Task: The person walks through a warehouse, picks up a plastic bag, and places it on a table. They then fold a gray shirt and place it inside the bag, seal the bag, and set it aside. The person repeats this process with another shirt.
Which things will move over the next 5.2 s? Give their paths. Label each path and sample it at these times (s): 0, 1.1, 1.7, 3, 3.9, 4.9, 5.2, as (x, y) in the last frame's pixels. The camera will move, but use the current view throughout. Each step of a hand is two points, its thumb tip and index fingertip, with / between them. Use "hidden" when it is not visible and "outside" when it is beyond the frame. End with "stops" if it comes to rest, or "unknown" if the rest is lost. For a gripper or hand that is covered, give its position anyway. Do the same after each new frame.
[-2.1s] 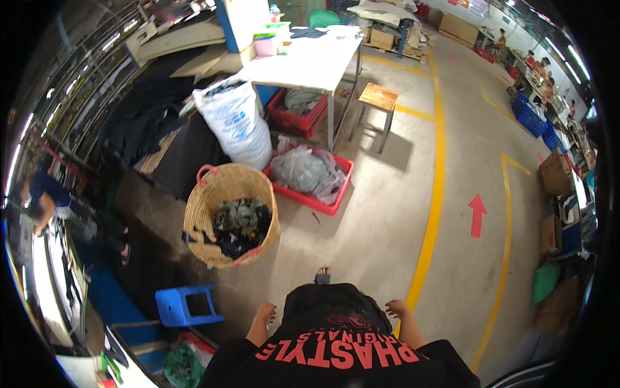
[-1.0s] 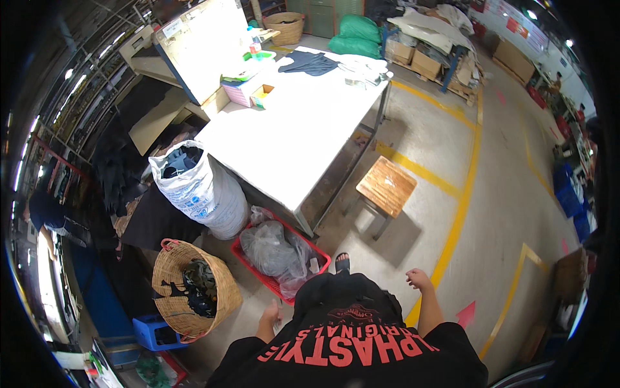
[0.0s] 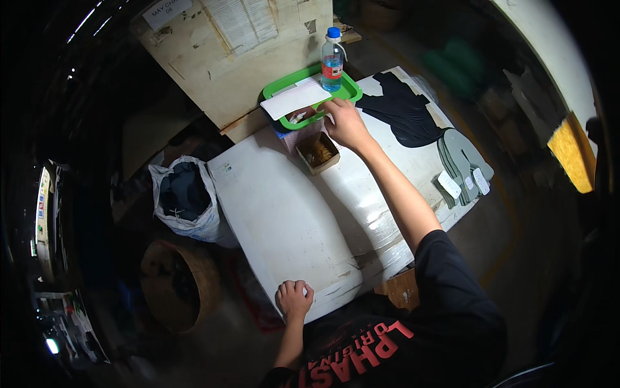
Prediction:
small stack of white tags: hidden hidden hidden hidden outside (143, 367) (105, 367)
folded white paper sheet: (294, 98) (266, 94) (256, 88) (195, 292) hidden hidden hidden
left hand: (305, 285)/(302, 286) (305, 289)/(302, 290) (306, 288)/(303, 288) outside outside outside outside
right hand: (329, 121)/(321, 112) (292, 96)/(283, 92) (295, 96)/(287, 95) (262, 383)/(261, 381) outside (145, 365)/(147, 365) (105, 366)/(107, 364)

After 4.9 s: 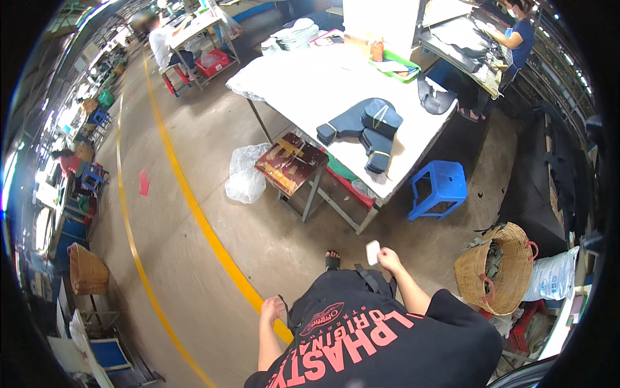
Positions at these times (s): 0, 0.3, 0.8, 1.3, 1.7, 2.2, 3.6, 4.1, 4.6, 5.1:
red bottle with yellow cap: (377, 49) (377, 49) (377, 49) (377, 49) (377, 49) (385, 57) (272, 69) (270, 68) (273, 62) (273, 62)
small stack of white tags: (373, 252) (316, 154) (338, 106) stops
small blue wiping wad: hidden hidden hidden (340, 104) hidden hidden (276, 57) (275, 65) stops
left hand: (272, 299)/(276, 297) (250, 248)/(254, 245) (235, 162)/(239, 163) (250, 81)/(253, 76) (289, 88)/(297, 71) (288, 91)/(299, 76) (267, 64)/(277, 53) (266, 60)/(276, 55) (269, 53)/(277, 51) (268, 53)/(276, 51)
right hand: (377, 255)/(377, 257) (329, 158)/(334, 163) (344, 107)/(353, 115) (338, 106)/(338, 102) (359, 67)/(359, 66) (386, 47)/(395, 46) (274, 59)/(278, 58) (274, 67)/(277, 65) stops

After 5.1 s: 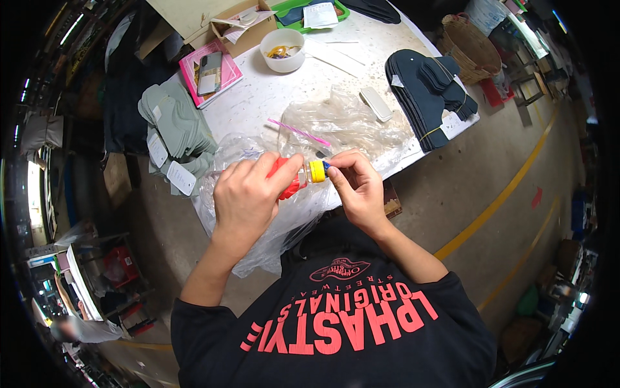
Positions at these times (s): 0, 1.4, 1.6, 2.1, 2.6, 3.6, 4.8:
red bottle with yellow cap: (289, 179) (283, 182) (282, 183) (277, 181) (276, 179) (274, 180) (255, 88)
small blue wiping wad: (326, 168) (322, 173) (321, 172) (320, 169) (316, 170) (312, 172) (349, 162)
left hand: (274, 183)/(297, 159) (269, 181)/(295, 157) (267, 184)/(293, 158) (265, 183)/(290, 157) (263, 177)/(285, 154) (262, 179)/(281, 156) (268, 95)/(233, 75)
right hand: (328, 172)/(328, 167) (324, 177)/(323, 174) (324, 176)/(323, 172) (323, 172)/(321, 164) (317, 175)/(316, 168) (313, 178)/(312, 169) (351, 164)/(348, 157)

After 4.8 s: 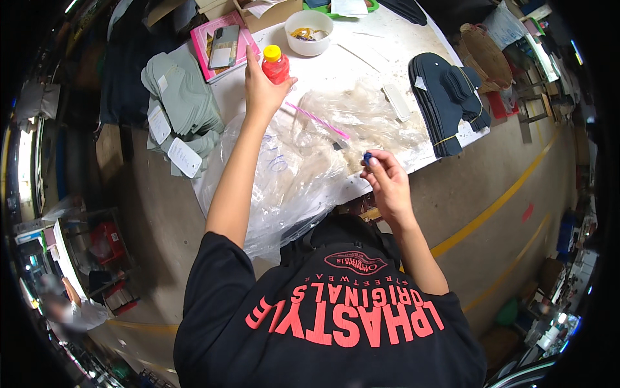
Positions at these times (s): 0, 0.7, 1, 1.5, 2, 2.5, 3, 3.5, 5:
clear plastic bag with white labels: (281, 179) (267, 184) (268, 186) (270, 185) (268, 187) (269, 186) (271, 184) hidden (271, 193)
small blue wiping wad: (368, 158) (304, 172) (283, 177) (275, 171) (267, 165) (271, 173) hidden hidden hidden
left hand: (289, 77)/(254, 50) (291, 196)/(253, 162) stops
right hand: (371, 161)/(368, 153) (286, 163)/(285, 159) (291, 179)/(290, 177) (283, 176)/(281, 173) (276, 163)/(274, 160) (281, 171)/(277, 168) (265, 146)/(263, 141) (258, 134)/(259, 132) (277, 141)/(272, 135)

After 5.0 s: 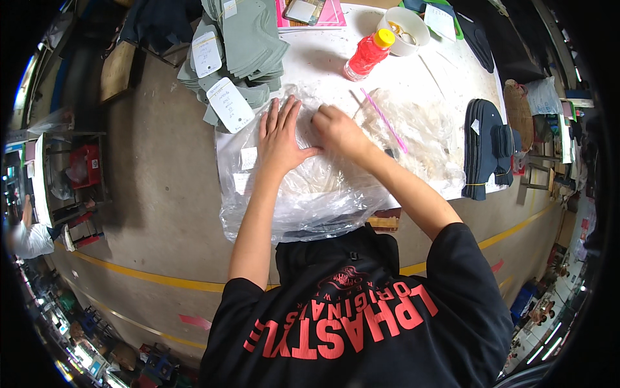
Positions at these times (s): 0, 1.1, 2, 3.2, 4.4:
clear plastic bag with white labels: (302, 175) (302, 172) (306, 170) (295, 168) (354, 301)
small blue wiping wad: hidden hidden (365, 136) (373, 88) (373, 88)
left hand: (317, 151)/(297, 101) (321, 149)/(291, 96) (271, 144)/(286, 131) (233, 209)/(225, 201) (306, 305)/(300, 302)
right hand: (328, 123)/(325, 115) (328, 115)/(326, 110) (370, 132)/(364, 132) (379, 99)/(390, 88) (399, 259)/(384, 256)

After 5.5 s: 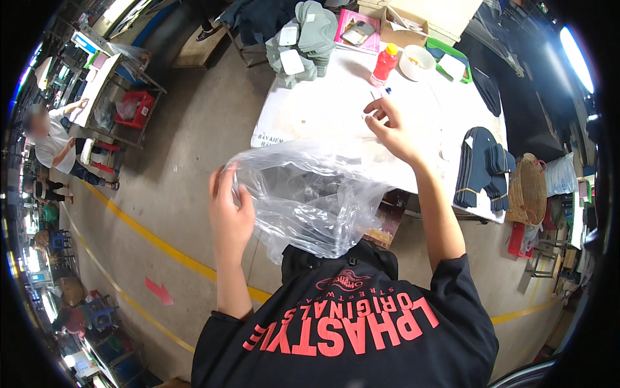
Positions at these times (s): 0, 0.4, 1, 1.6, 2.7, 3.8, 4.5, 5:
clear plastic bag with white labels: (305, 199) (258, 180) (248, 174) (252, 179) (341, 215) (383, 211) stops
plain clear plastic bag: hidden hidden hidden hidden hidden (269, 230) (275, 227) (233, 263)
gray fabric bundle with white tag: (294, 67) (294, 67) (298, 75) (297, 99) (372, 219) (383, 221) stops
left hand: (237, 192)/(239, 168) (212, 181)/(206, 155) (211, 173)/(202, 143) (215, 182)/(203, 155) (281, 202)/(291, 174) (300, 294)/(298, 293) (271, 309)/(271, 306) (239, 295)/(243, 292)
right hand: (368, 121)/(370, 112) (303, 87)/(309, 56) (306, 87)/(309, 61) (308, 110)/(313, 81) (411, 250)/(412, 244) (336, 246)/(329, 238) (292, 276)/(292, 268) (245, 288)/(245, 286)

